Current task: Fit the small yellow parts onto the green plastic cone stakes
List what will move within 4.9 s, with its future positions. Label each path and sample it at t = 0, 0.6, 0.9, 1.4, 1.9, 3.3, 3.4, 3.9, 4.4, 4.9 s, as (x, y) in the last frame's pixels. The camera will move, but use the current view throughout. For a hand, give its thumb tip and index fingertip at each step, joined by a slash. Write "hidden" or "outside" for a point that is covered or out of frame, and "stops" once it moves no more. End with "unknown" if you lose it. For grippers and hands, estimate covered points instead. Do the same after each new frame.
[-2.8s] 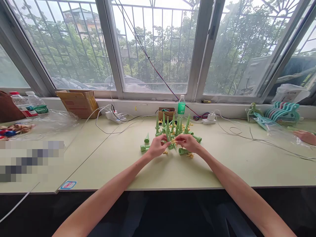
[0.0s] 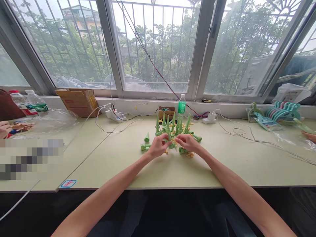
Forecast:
left hand: (173, 142)/(169, 143) (173, 142)/(169, 143) (174, 142)/(171, 142) (174, 140)/(170, 141) (174, 140)/(171, 140) (174, 141)/(171, 141) (174, 141)/(171, 140) (173, 140)/(171, 141) (170, 136)/(170, 137) (171, 137)/(170, 138)
right hand: (176, 140)/(178, 144) (175, 141)/(176, 143) (175, 140)/(179, 146) (175, 143)/(176, 143) (175, 141)/(177, 145) (176, 140)/(180, 146) (176, 139)/(179, 146) (174, 144)/(175, 144) (184, 132)/(186, 135) (183, 138)/(186, 141)

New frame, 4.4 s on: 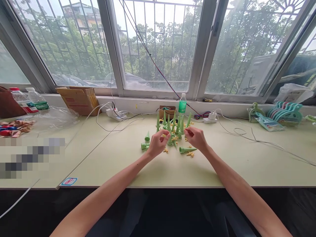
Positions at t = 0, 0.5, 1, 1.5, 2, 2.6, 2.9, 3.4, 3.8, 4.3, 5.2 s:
green plastic cone stake: (148, 137) (148, 137) (148, 137) (148, 137) (147, 136) (147, 136) (148, 129) (158, 133) (166, 139) stops
left hand: (171, 135)/(170, 136) (171, 136)/(171, 137) (172, 137)/(171, 138) (173, 138)/(172, 140) (162, 130)/(162, 134) (149, 138)/(147, 136) (150, 130)/(150, 132) (165, 132)/(164, 131) (172, 139)/(170, 140) (172, 138)/(169, 141) (172, 137)/(166, 140)
right hand: (185, 131)/(186, 135) (183, 137)/(187, 140) (184, 139)/(186, 141) (183, 139)/(185, 142) (182, 133)/(187, 139) (183, 132)/(188, 140) (184, 132)/(190, 140) (190, 136)/(188, 138) (189, 140)/(186, 140) (190, 142)/(190, 141) (190, 141)/(191, 141)

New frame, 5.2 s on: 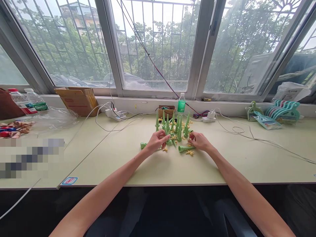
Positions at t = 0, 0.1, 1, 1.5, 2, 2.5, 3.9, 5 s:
small yellow plastic part: (189, 140) (189, 140) (174, 131) (172, 135) (170, 137) (170, 137) (169, 139) (175, 135)
left hand: (171, 136)/(165, 139) (171, 136)/(165, 139) (170, 134)/(167, 138) (169, 133)/(167, 137) (171, 134)/(167, 138) (169, 133)/(168, 138) (169, 134)/(167, 138) (168, 132)/(167, 132)
right hand: (189, 140)/(191, 140) (189, 140)/(190, 140) (174, 131)/(172, 131) (174, 135)/(173, 136) (171, 137)/(171, 138) (172, 136)/(173, 138) (170, 139)/(171, 142) (176, 133)/(176, 138)

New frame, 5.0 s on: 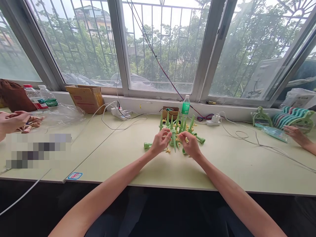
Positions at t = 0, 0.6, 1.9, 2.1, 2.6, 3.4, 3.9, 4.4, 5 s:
left hand: (172, 133)/(171, 133) (175, 138)/(173, 134) (174, 136)/(171, 140) (174, 138)/(172, 138) (175, 141)/(176, 136) (175, 137)/(172, 140) (176, 141)/(175, 136) (176, 139)/(173, 135) (174, 136)/(171, 142)
right hand: (180, 135)/(180, 139) (179, 135)/(182, 143) (180, 136)/(179, 139) (180, 135)/(180, 141) (180, 135)/(185, 143) (182, 134)/(182, 140) (181, 134)/(185, 142) (182, 134)/(184, 142) (180, 135)/(181, 140)

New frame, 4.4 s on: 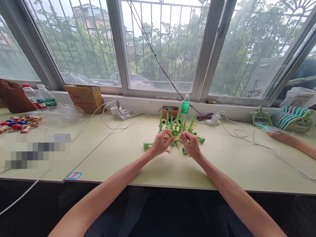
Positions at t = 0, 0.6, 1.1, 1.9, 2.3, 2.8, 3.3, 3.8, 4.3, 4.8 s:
green plastic cone stake: (175, 134) (174, 138) (175, 136) (176, 139) (177, 139) (177, 140) (175, 134) (175, 139) (175, 134) (175, 135)
left hand: (175, 138)/(173, 135) (174, 135)/(171, 142) (176, 140)/(177, 136) (175, 135)/(172, 145) (175, 137)/(173, 143) (176, 140)/(174, 136) (177, 140)/(174, 132) (174, 134)/(170, 142) (175, 139)/(175, 136) (177, 142)/(175, 139)

